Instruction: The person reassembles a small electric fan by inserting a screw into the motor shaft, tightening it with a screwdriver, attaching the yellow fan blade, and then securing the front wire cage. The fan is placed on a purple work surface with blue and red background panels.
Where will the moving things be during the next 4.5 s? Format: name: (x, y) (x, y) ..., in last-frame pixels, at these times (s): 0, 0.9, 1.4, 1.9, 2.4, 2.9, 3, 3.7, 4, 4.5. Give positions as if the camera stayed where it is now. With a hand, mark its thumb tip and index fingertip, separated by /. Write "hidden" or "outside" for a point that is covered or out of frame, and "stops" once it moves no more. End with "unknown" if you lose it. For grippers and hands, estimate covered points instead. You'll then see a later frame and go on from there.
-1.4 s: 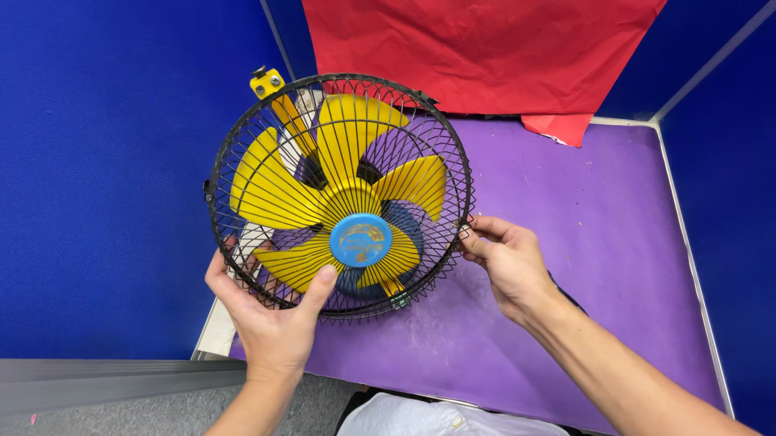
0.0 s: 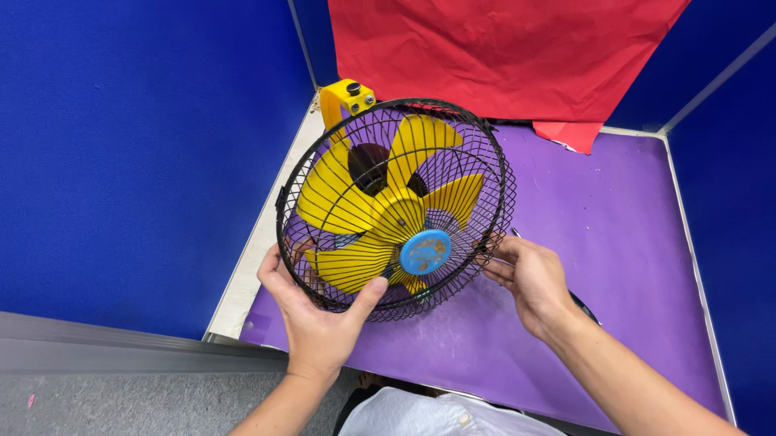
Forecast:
small yellow-bladed electric fan with black wire cage: (394, 208) (382, 215) (383, 217) (393, 217) (379, 222) (385, 184) (391, 184) (395, 187) (404, 184) (409, 186)
left hand: (379, 280)/(289, 242) (435, 190)/(429, 99) (445, 175)/(436, 113) (385, 134)/(350, 53) (339, 317)/(305, 231) (350, 264)/(315, 187) (354, 264)/(317, 186) (366, 287)/(338, 235) (373, 286)/(347, 237) (385, 294)/(357, 256)
right hand: (502, 241)/(483, 239) (487, 134)/(474, 122) (488, 132)/(481, 144) (514, 146)/(485, 140) (436, 296)/(440, 245) (441, 258)/(454, 213) (443, 260)/(456, 213) (450, 261)/(457, 226) (457, 259)/(463, 230) (461, 256)/(472, 232)

